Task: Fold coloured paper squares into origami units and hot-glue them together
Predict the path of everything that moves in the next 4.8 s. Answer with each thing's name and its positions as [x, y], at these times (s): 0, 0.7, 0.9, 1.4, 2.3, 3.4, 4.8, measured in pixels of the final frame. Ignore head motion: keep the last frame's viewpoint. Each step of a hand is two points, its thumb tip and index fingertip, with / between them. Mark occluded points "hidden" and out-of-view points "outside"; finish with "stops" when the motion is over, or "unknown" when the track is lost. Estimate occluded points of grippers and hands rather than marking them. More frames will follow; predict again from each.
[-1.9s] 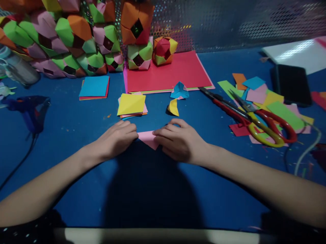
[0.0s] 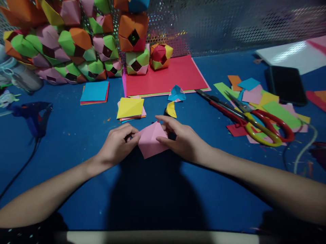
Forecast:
pink paper square: [152, 140] [146, 146] [144, 146] [143, 147] [143, 147] [146, 152] [151, 146]
left hand: [141, 135]/[139, 140] [133, 133]/[136, 135] [133, 133]/[136, 136] [133, 133]/[135, 136] [130, 134]/[136, 137] [146, 145]/[145, 145] [143, 147]/[148, 144]
right hand: [160, 137]/[154, 118] [151, 146]/[145, 144] [150, 147]/[144, 142] [154, 154]/[144, 152] [152, 153]/[145, 151] [149, 151]/[143, 149] [171, 157]/[183, 165]

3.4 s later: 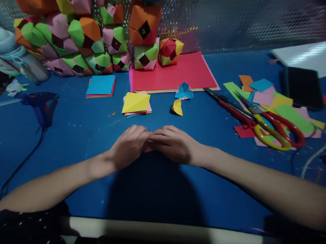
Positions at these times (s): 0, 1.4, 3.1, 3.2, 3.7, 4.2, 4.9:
pink paper square: [149, 146] [155, 142] [156, 117] [160, 116] [158, 130] [155, 135] [153, 135]
left hand: [150, 140]/[149, 140] [147, 142]/[152, 139] [150, 117]/[146, 118] [154, 116]/[148, 116] [146, 126]/[152, 123] [146, 129]/[152, 130] [140, 127]/[153, 128]
right hand: [153, 146]/[147, 144] [174, 153]/[186, 162] [168, 121]/[170, 98] [170, 119]/[171, 100] [170, 127]/[161, 114] [163, 132]/[152, 126] [164, 135]/[154, 137]

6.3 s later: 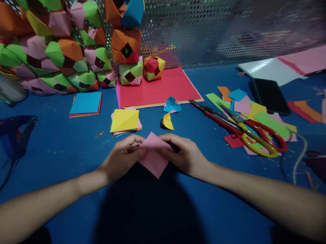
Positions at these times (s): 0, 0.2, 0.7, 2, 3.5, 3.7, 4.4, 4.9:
pink paper square: [154, 155] [152, 147] [150, 146] [158, 161] [153, 160] stops
left hand: [148, 149]/[149, 148] [144, 142]/[142, 141] [145, 143]/[144, 135] [154, 150]/[160, 156] [150, 149]/[157, 153] [149, 149]/[157, 154] [151, 152]/[154, 154] [153, 152]/[154, 153]
right hand: [160, 149]/[154, 145] [159, 146]/[156, 134] [161, 141]/[158, 129] [161, 149]/[159, 150] [162, 153]/[154, 156] [162, 155]/[151, 155] [160, 157]/[150, 155] [158, 152]/[155, 153]

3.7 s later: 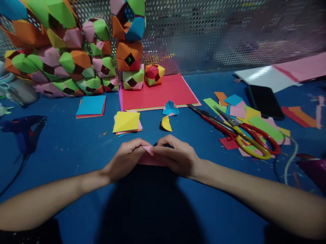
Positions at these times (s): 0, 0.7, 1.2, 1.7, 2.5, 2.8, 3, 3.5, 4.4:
pink paper square: [151, 157] [152, 158] [152, 156] [153, 153] [152, 157] [151, 153] [152, 153] [152, 165] [152, 154]
left hand: [148, 147]/[155, 153] [150, 150]/[153, 153] [151, 150]/[153, 151] [151, 150]/[155, 145] [155, 150]/[154, 152] [152, 146]/[149, 152] [153, 148]/[149, 152] [145, 158]/[149, 159] [146, 151]/[141, 149]
right hand: [160, 153]/[150, 152] [158, 155]/[149, 153] [157, 150]/[153, 151] [158, 145]/[155, 147] [154, 149]/[154, 143] [156, 144]/[156, 149] [158, 142]/[157, 149] [155, 155]/[153, 158] [156, 145]/[157, 149]

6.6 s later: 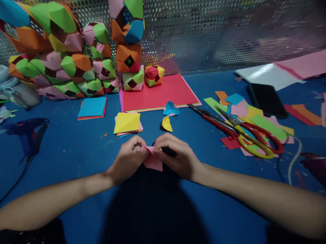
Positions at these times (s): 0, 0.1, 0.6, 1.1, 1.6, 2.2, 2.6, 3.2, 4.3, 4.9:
pink paper square: [153, 158] [153, 158] [156, 158] [156, 156] [154, 157] [153, 156] [152, 148] [151, 154] stops
left hand: [149, 149]/[145, 150] [149, 149]/[145, 150] [154, 153]/[150, 152] [152, 149]/[149, 151] [150, 151]/[147, 152] [152, 150]/[148, 155] [147, 143]/[145, 145] [153, 147]/[145, 151] [154, 150]/[149, 152] [152, 147]/[149, 151]
right hand: [156, 152]/[154, 152] [154, 151]/[153, 150] [154, 149]/[154, 150] [155, 150]/[157, 155] [155, 149]/[156, 154] [155, 151]/[154, 153] [155, 150]/[154, 145] [157, 149]/[160, 152] [155, 149]/[155, 153] [156, 147]/[157, 153]

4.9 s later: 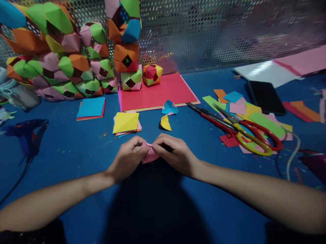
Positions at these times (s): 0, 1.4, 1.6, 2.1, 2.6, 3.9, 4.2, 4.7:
left hand: [150, 146]/[148, 150] [147, 145]/[149, 146] [150, 148]/[149, 147] [145, 143]/[149, 144] [146, 145]/[150, 148] [148, 144]/[148, 145] [146, 143]/[149, 147] [147, 142]/[152, 144]

